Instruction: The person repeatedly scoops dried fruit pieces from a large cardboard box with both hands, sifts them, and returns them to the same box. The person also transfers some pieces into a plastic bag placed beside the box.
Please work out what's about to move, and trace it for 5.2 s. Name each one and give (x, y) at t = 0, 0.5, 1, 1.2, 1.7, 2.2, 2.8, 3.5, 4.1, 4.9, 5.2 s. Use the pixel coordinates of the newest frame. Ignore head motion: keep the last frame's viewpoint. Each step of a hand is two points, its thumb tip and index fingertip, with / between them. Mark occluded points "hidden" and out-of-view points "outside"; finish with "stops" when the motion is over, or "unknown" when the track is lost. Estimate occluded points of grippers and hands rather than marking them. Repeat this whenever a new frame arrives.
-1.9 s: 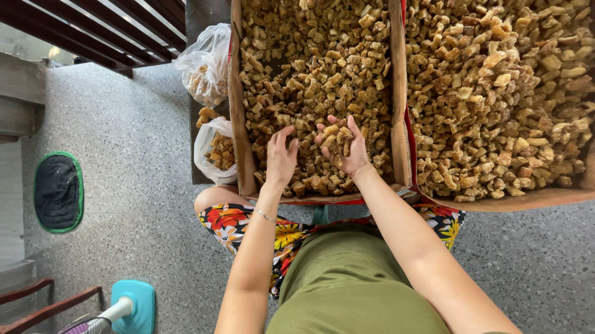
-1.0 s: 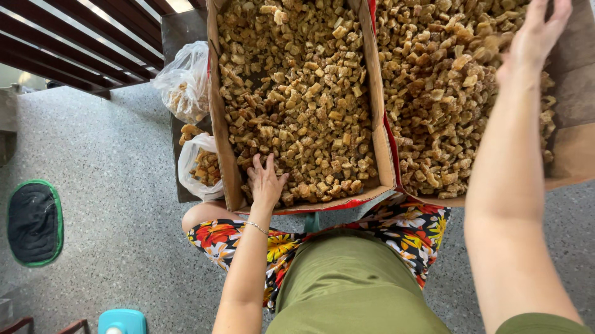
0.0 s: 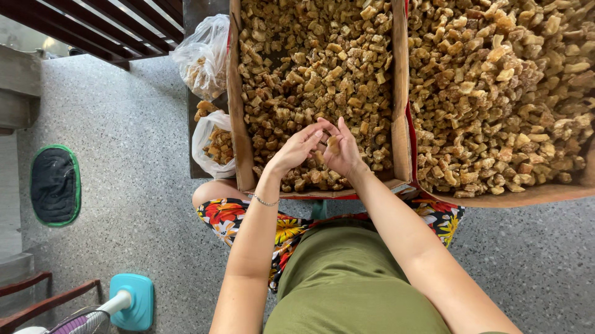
handful of dried fruit pieces: (332, 143) (327, 144) (332, 140) (335, 140) (332, 142) (341, 142) (343, 138) (332, 143) (333, 139) (331, 139) (337, 135)
golden dried fruit piece: hidden hidden hidden (317, 135) (290, 131) hidden hidden hidden hidden hidden hidden
left hand: (319, 134)/(326, 124) (300, 140)/(311, 107) (320, 146)/(322, 132) (311, 133)/(316, 130) (278, 130)/(284, 127) (200, 143)/(193, 138) (326, 133)/(313, 102) (320, 149)/(317, 119) (315, 128)/(319, 122) (300, 131)/(304, 112) (305, 157)/(298, 135)
right hand: (344, 119)/(321, 122) (345, 118)/(321, 120) (346, 119)/(324, 119) (349, 119)/(325, 121) (344, 118)/(325, 123) (346, 121)/(334, 126) (351, 121)/(344, 128) (352, 117)/(327, 118) (346, 118)/(324, 118) (349, 118)/(328, 115) (360, 117)/(338, 111)

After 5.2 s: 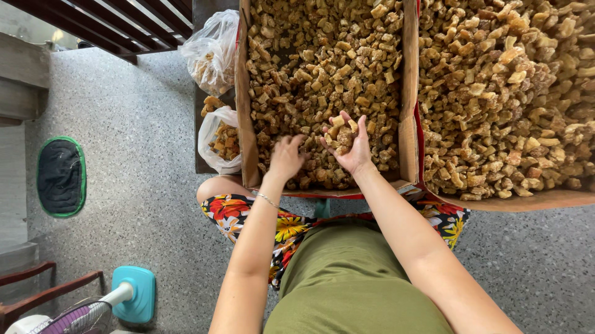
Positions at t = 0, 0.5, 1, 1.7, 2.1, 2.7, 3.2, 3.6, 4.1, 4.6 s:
handful of dried fruit pieces: (340, 135) (336, 135) (342, 139) (340, 139) (339, 139) (531, 63) hidden hidden hidden hidden
left hand: (308, 156)/(302, 135) (298, 160)/(298, 149) (326, 134)/(343, 122) (325, 124)/(335, 111) (304, 143)/(302, 133) (320, 154)/(310, 136) (333, 182)/(332, 148) (312, 158)/(312, 152) (315, 132)/(319, 112) (310, 135)/(318, 111)
right hand: (364, 117)/(342, 111) (355, 118)/(337, 110) (356, 118)/(331, 113) (354, 116)/(332, 122) (355, 115)/(340, 113) (584, 32)/(554, 35) (489, 83)/(504, 70) (352, 110)/(349, 111) (356, 114)/(328, 114) (360, 114)/(336, 115)

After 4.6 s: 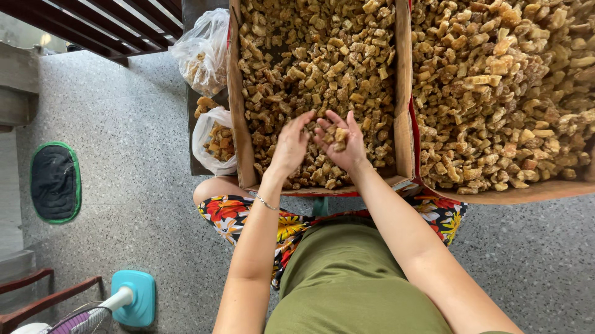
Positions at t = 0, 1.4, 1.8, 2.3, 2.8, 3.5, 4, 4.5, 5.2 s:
left hand: (304, 135)/(311, 111) (317, 145)/(324, 123) (311, 141)/(317, 122) (319, 145)/(335, 120) (324, 169)/(321, 147) (302, 155)/(301, 136) (330, 149)/(329, 122) (314, 145)/(332, 128) (306, 161)/(311, 150)

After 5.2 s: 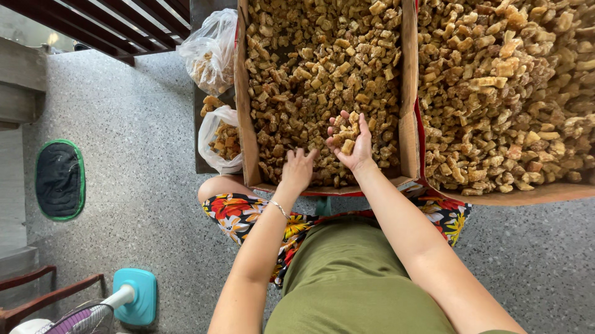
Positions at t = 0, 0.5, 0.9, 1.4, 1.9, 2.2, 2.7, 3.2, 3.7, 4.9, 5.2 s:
handful of dried fruit pieces: (345, 133) (341, 133) (339, 135) (342, 135) (349, 131) (457, 80) hidden hidden hidden hidden hidden
left hand: (310, 161)/(315, 150) (292, 158)/(292, 151) (325, 128)/(330, 119) (328, 130)/(334, 115) (296, 135)/(296, 123) (297, 146)/(299, 136) (354, 174)/(370, 151) (293, 141)/(267, 114) (294, 146)/(282, 125) (324, 131)/(334, 113) (311, 127)/(318, 106)
right hand: (363, 114)/(344, 112) (359, 113)/(338, 109) (352, 114)/(329, 114) (354, 114)/(331, 112) (364, 110)/(345, 110) (486, 60)/(455, 57) (496, 69)/(510, 52) (368, 180)/(361, 138) (331, 160)/(325, 137) (356, 115)/(328, 119) (355, 115)/(327, 115)

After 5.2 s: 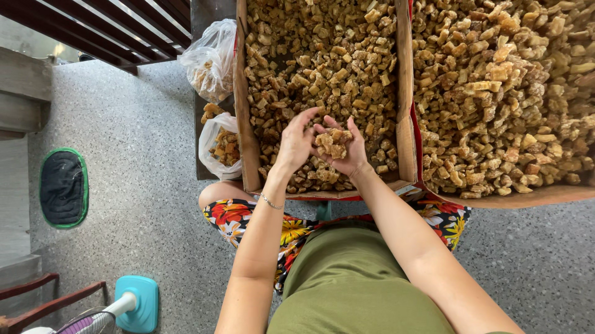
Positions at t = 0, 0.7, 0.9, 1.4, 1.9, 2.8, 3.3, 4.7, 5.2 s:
left hand: (309, 129)/(316, 108) (301, 162)/(304, 154) (291, 156)/(295, 150) (312, 141)/(319, 138) (304, 126)/(314, 113) (310, 124)/(315, 121) (210, 140)/(212, 135) (315, 173)/(308, 153) (318, 126)/(315, 120)
right hand: (353, 117)/(326, 118) (356, 118)/(328, 115) (354, 118)/(331, 114) (356, 116)/(325, 116) (354, 115)/(320, 117) (345, 117)/(323, 119) (341, 121)/(326, 120) (396, 87)/(395, 77) (353, 116)/(329, 116)

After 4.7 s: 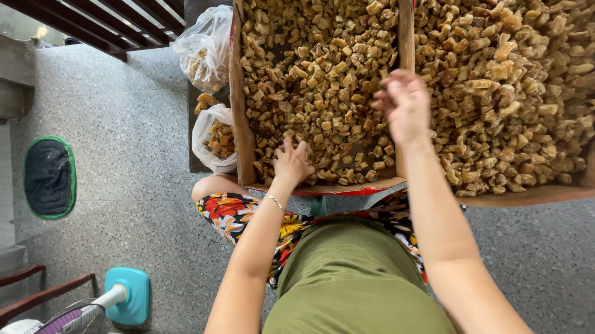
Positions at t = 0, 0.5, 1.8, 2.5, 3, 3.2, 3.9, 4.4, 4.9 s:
handful of dried fruit pieces: hidden (319, 128) (326, 160) (331, 135) (334, 136) (342, 134) (345, 131) (340, 134) (340, 130)
left hand: (310, 170)/(304, 150) (314, 123)/(311, 117) (322, 114)/(324, 107) (321, 116)/(323, 117) (323, 126)/(329, 118) (329, 122)/(333, 103) (306, 120)/(309, 110) (324, 138)/(346, 117) (289, 149)/(282, 133)
right hand: (394, 85)/(393, 75) (350, 114)/(326, 113) (319, 138)/(314, 145) (344, 116)/(330, 119) (348, 115)/(329, 122) (362, 115)/(341, 115) (364, 114)/(347, 110) (354, 112)/(331, 110) (355, 111)/(337, 111)

